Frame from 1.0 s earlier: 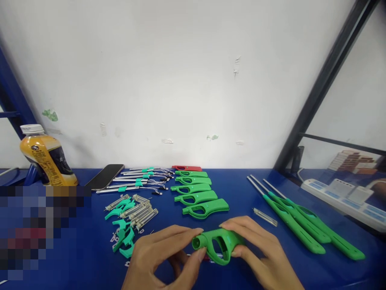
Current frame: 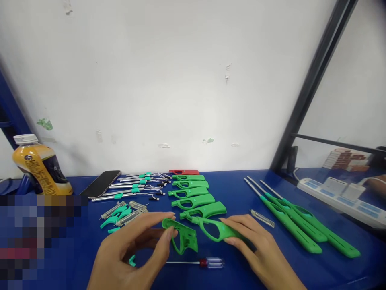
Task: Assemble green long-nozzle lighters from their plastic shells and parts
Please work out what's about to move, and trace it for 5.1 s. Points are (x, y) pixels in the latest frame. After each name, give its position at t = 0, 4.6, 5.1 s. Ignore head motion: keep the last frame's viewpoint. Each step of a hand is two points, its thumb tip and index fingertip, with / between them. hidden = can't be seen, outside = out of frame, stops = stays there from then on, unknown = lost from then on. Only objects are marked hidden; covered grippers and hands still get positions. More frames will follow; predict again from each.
green lighter shell half (smooth cover): (222, 230) (242, 242) (242, 242)
left hand: (173, 226)/(170, 215) outside outside

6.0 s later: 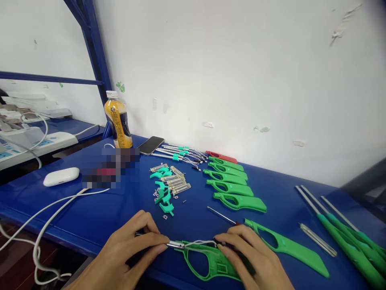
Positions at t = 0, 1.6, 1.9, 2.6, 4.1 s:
metal nozzle tube with teal collar and wires: (169, 243) (169, 243) (155, 242) (154, 230) (154, 231)
left hand: (159, 240)/(173, 244) (161, 242)/(175, 239) (167, 245)/(178, 247) (175, 252)/(199, 247) (185, 239)/(201, 247)

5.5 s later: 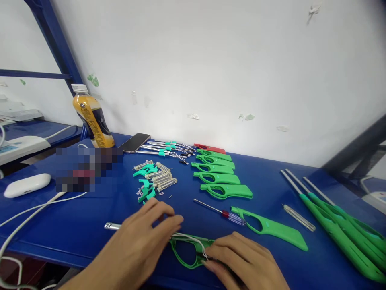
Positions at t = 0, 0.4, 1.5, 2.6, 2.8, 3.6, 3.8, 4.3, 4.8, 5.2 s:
green lighter shell half (inner side with ribs): (196, 251) (195, 252) (197, 254) (198, 254) (198, 255) (199, 255) (199, 255) (199, 255) (202, 256) (204, 255)
metal nozzle tube with teal collar and wires: (116, 227) (141, 232) (141, 232) (140, 231) (140, 230) (141, 227) (142, 226) (142, 227) (139, 234) (137, 235)
teal plastic trigger: hidden (152, 206) (188, 264) (191, 251) (191, 251) (193, 251) (193, 250) (194, 250) (194, 255) (192, 249)
left hand: (172, 229)/(187, 227) (149, 204)/(155, 206) (164, 256)/(191, 255) (173, 248)/(192, 241) (167, 242)/(191, 238) (172, 237)/(193, 241) (173, 236)/(193, 240) (171, 233)/(195, 240) (184, 249)/(197, 244) (191, 256)/(198, 252)
right hand: (210, 260)/(203, 255) (211, 259)/(204, 254) (211, 258)/(204, 256) (213, 258)/(206, 257) (212, 258)/(206, 256) (210, 259)/(213, 261) (211, 259)/(215, 263) (211, 257)/(213, 260) (212, 258)/(214, 262) (212, 257)/(211, 264)

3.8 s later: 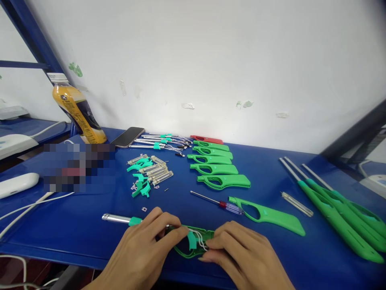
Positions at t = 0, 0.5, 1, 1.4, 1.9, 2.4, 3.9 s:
metal nozzle tube with teal collar and wires: (135, 222) (134, 223) (130, 230) (128, 232) (128, 233) (128, 232) (113, 242)
left hand: (168, 229)/(189, 231) (166, 227)/(191, 232) (179, 242)/(193, 236) (186, 249)/(194, 243) (182, 239)/(188, 247) (183, 240)/(186, 249) (169, 250)/(189, 240)
right hand: (206, 250)/(211, 253) (206, 249)/(209, 251) (207, 249)/(210, 252) (207, 248)/(207, 254) (209, 250)/(204, 255) (204, 252)/(207, 259) (213, 254)/(205, 248)

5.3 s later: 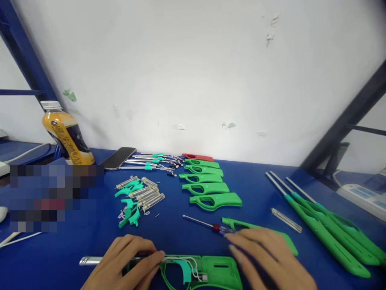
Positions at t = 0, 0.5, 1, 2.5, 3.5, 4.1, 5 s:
clear gas tank: hidden hidden hidden (168, 201) (198, 212) (196, 213) (192, 217)
small metal valve lever: hidden hidden hidden hidden hidden (159, 209) (172, 206)

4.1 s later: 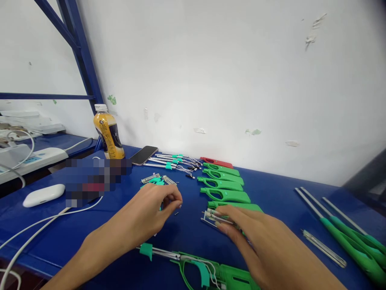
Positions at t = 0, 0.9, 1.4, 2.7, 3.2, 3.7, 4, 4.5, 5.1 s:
clear gas tank: (217, 217) (215, 219) (219, 212) (214, 215) (208, 223) (236, 213) (256, 206) (252, 204) (243, 211)
small metal valve lever: (180, 206) (197, 204) (199, 206) (203, 208) (195, 211) hidden hidden hidden hidden
left hand: (179, 199)/(179, 209) (199, 196)/(199, 206) (202, 197)/(200, 208) (191, 200)/(198, 210) (177, 202)/(190, 215) (184, 205)/(203, 200) (190, 208)/(212, 207) (194, 232)/(204, 244) (202, 250)/(205, 262)
right hand: (228, 218)/(214, 215) (223, 219)/(209, 218) (229, 218)/(213, 215) (226, 225)/(219, 232) (211, 232)/(204, 230) unknown

